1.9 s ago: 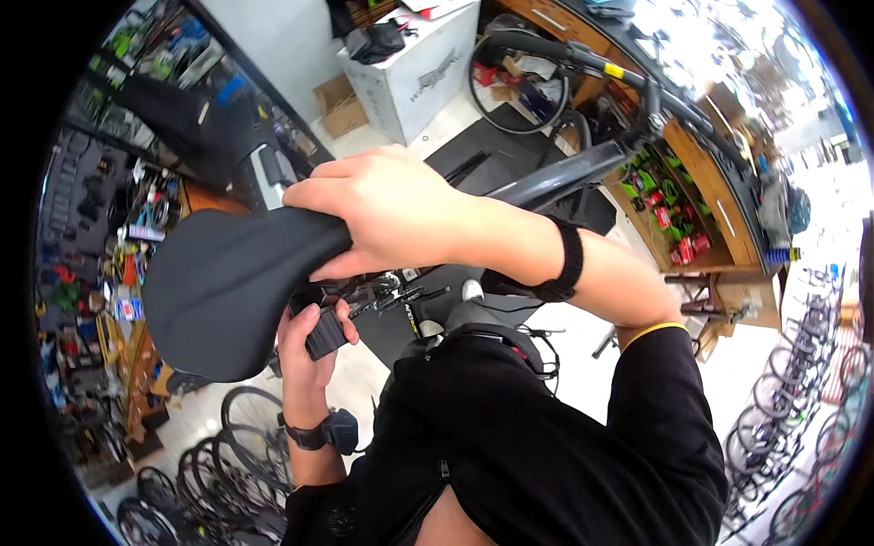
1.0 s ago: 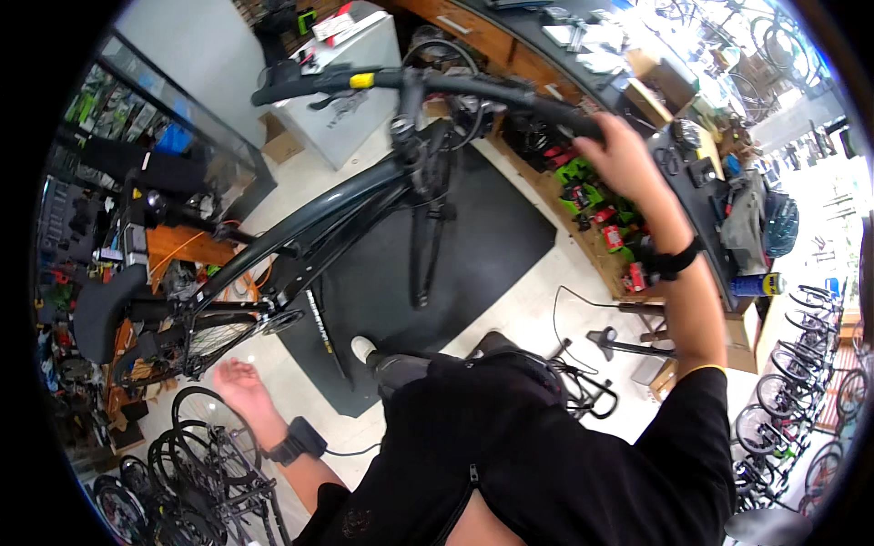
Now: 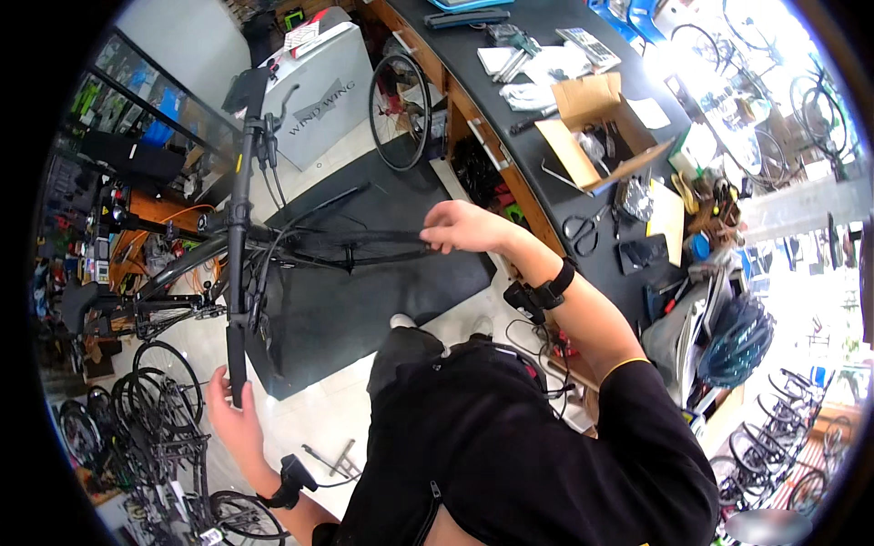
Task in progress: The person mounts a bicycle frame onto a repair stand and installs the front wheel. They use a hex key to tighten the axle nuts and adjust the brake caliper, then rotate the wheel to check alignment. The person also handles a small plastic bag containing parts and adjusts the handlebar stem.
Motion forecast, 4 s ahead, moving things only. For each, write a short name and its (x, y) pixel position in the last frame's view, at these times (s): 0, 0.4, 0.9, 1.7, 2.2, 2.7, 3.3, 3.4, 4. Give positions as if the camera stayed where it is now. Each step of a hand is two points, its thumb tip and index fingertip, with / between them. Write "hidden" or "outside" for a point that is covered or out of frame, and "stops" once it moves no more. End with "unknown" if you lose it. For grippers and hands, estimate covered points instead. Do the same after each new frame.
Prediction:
dark bicycle: (212, 266) (202, 266) (209, 275) (230, 194) (220, 209) (211, 216) (204, 223) stops
silver hex key: hidden hidden hidden (542, 62) (561, 59) (563, 57) (566, 62) (563, 59) (568, 10)
left hand: (247, 390)/(224, 371) (211, 392)/(194, 392) (209, 388)/(189, 393) (264, 233)/(230, 228) (273, 238)/(233, 228) (275, 241)/(236, 231) (276, 244)/(240, 231) (278, 247)/(240, 235) (279, 251)/(241, 240)
right hand: (423, 236)/(426, 233) (460, 107)/(461, 115) (516, 51)/(522, 53) (547, 49)/(547, 48) (558, 42)/(569, 50) (564, 44)/(566, 48) (572, 46)/(575, 56) (561, 49)/(564, 58) (559, 3)/(558, 14)

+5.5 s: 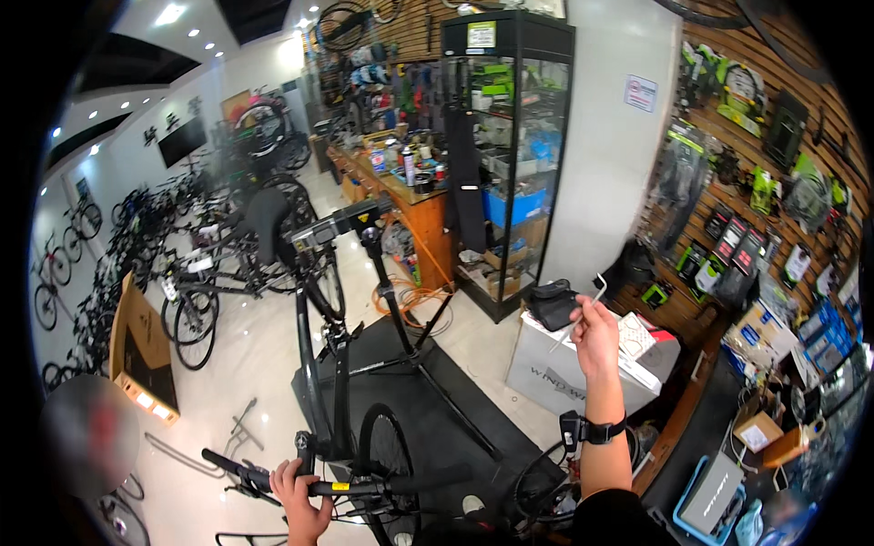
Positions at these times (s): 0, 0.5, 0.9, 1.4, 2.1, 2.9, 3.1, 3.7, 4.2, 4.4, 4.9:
dark bicycle: (325, 396) (332, 384) (332, 381) (329, 410) (331, 431) (335, 388) (337, 412) stops
silver hex key: (584, 308) (574, 346) (551, 351) (518, 349) (473, 320) (409, 346) (391, 363) (385, 387) (416, 409) (421, 413) (433, 459)
black brake caliper: hidden hidden hidden hidden hidden hidden hidden (423, 488) (413, 509) (418, 510) (439, 465)
left hand: (327, 497)/(315, 480) (336, 491)/(324, 475) (333, 492)/(324, 476) (311, 501)/(308, 481) (310, 504)/(281, 474) (485, 492)/(476, 506) (518, 455)/(503, 472) (477, 477)/(465, 491) (414, 507)/(409, 525) (418, 509)/(413, 522) (443, 468)/(430, 477)
right hand: (590, 302)/(581, 300) (580, 337)/(573, 340) (549, 341)/(543, 352) (521, 327)/(512, 333) (467, 300)/(465, 304) (393, 350)/(402, 352) (391, 364)/(396, 362) (387, 388)/(375, 386) (421, 409)/(411, 410) (426, 413)/(417, 413) (442, 459)/(422, 464)

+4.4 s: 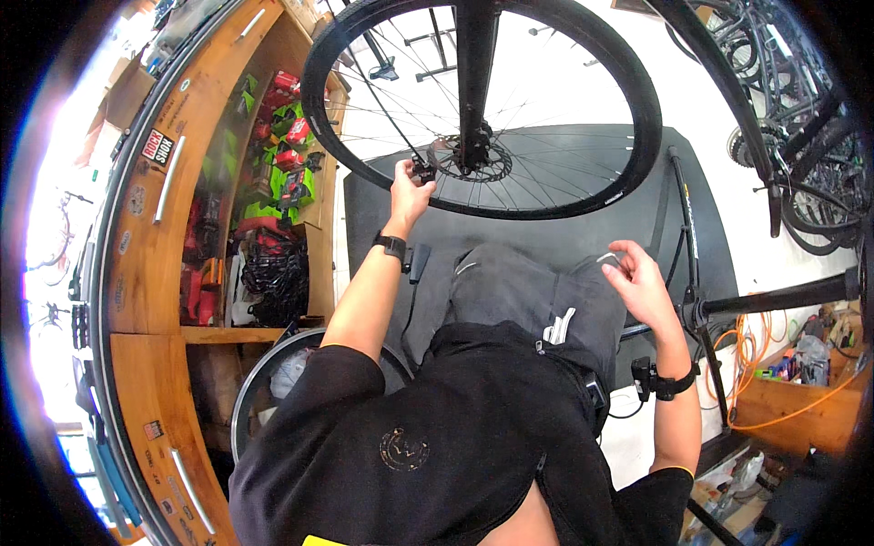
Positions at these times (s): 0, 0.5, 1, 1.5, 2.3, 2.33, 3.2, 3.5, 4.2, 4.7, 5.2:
silver hex key: (610, 258) (498, 229) (553, 246) (545, 232) (555, 69) (562, 67) (518, 89) (522, 98) (515, 103) hidden hidden
black brake caliper: (422, 171) (474, 226) (542, 245) (534, 224) (420, 109) (422, 106) (451, 84) (460, 84) (470, 79) (528, 84) (532, 86)
left hand: (431, 181)/(412, 164) (475, 246)/(470, 214) (525, 251)/(533, 227) (505, 229)/(504, 207) (442, 123)/(425, 97) (444, 120)/(426, 93) (457, 105)/(442, 86) (463, 104)/(457, 91) (465, 95)/(458, 87) (469, 96)/(475, 78) (491, 118)/(468, 80)
right hand: (606, 269)/(612, 250) (489, 245)/(498, 204) (530, 257)/(544, 235) (528, 241)/(536, 203) (519, 76)/(524, 74) (527, 73)/(529, 71) (493, 92)/(481, 69) (501, 103)/(502, 79) (502, 102)/(498, 73) (510, 99)/(527, 74) (522, 102)/(534, 74)

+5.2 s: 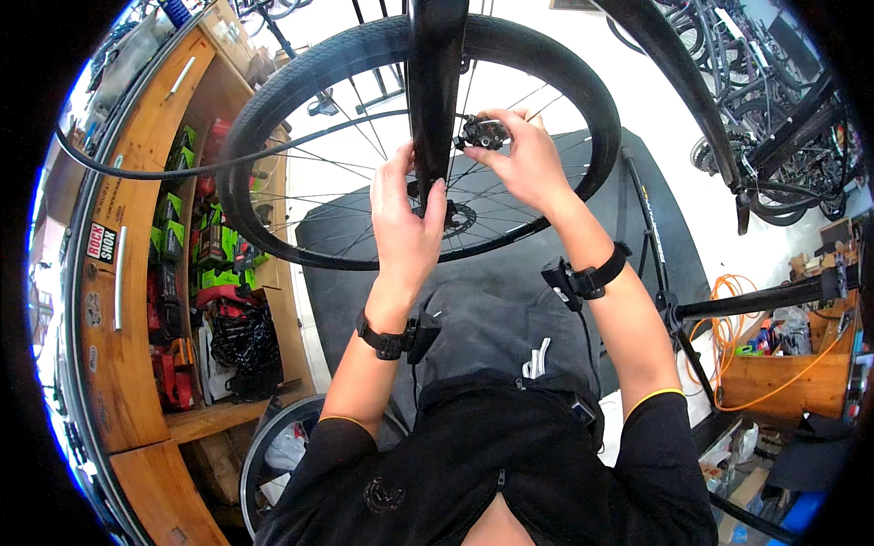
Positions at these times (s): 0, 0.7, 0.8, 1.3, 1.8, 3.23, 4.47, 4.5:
silver hex key: hidden hidden hidden (628, 181) (568, 238) (492, 200) (505, 200) (506, 198)
black brake caliper: (482, 132) (525, 143) (531, 144) (557, 152) (555, 243) (480, 209) (451, 218) (451, 218)
left hand: (441, 180)/(411, 142) (410, 178)/(392, 140) (416, 180)/(395, 140) (440, 192)/(400, 148) (531, 240)/(532, 228) (433, 236)/(422, 215) (364, 302)/(344, 278) (345, 313)/(322, 291)
right hand: (472, 151)/(483, 116) (522, 156)/(539, 125) (531, 157)/(546, 125) (553, 167)/(563, 135) (544, 235)/(542, 227) (477, 212)/(489, 182) (495, 211)/(507, 185) (496, 210)/(508, 186)

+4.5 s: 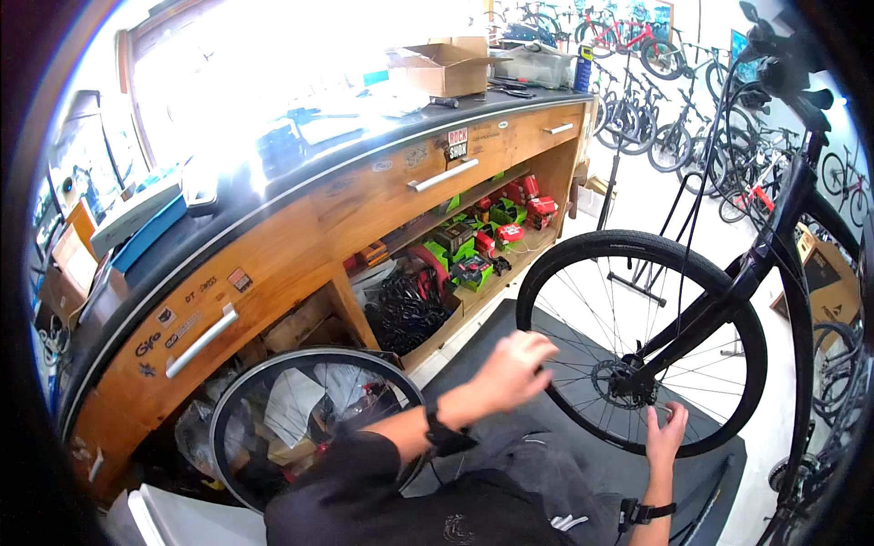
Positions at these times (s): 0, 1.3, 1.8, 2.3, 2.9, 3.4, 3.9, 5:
silver hex key: (661, 408) (667, 463) (620, 431) (366, 107) (334, 106) outside outside hidden
small clear plastic bag of parts: hidden (351, 117) (351, 117) (351, 117) (339, 132) (265, 16) (212, 31) (224, 12)
left hand: (549, 372)/(556, 348) (212, 334)/(206, 257) (202, 355)/(209, 272) (200, 350)/(206, 275) (203, 350)/(191, 291) (193, 102)/(204, 113) (171, 53)/(185, 53) (188, 11)/(200, 17)
right hand: (651, 410)/(668, 402) (647, 483)/(654, 458) (580, 463)/(595, 434) (342, 113)/(370, 126) (332, 107)/(339, 112) outside/(266, 2) outside (218, 2)/(216, 8)

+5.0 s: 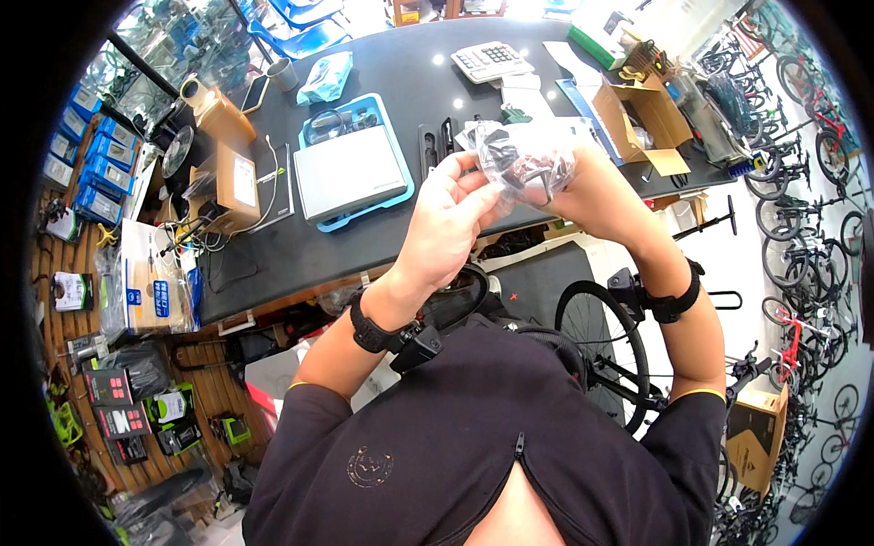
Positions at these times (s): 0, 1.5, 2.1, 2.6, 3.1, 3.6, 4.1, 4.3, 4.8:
silver hex key: hidden hidden hidden hidden hidden hidden (539, 177) (545, 159) (527, 308)
small clear plastic bag of parts: (522, 158) (527, 181) (519, 185) (511, 174) (498, 189) (493, 186) (415, 153) (414, 139) (414, 139)
left hand: (493, 176)/(497, 154) (501, 188)/(497, 180) (500, 188)/(495, 177) (502, 203)/(493, 169) (495, 215)/(489, 210) (486, 205)/(484, 201) (404, 175)/(403, 172) (397, 170)/(391, 168) (449, 279)/(457, 271)
right hand: (528, 193)/(519, 169) (526, 185)/(515, 174) (516, 193)/(510, 189) (512, 185)/(507, 178) (497, 205)/(502, 201) (499, 187)/(499, 192) (519, 157)/(515, 168) (528, 155)/(522, 163) (458, 301)/(465, 291)

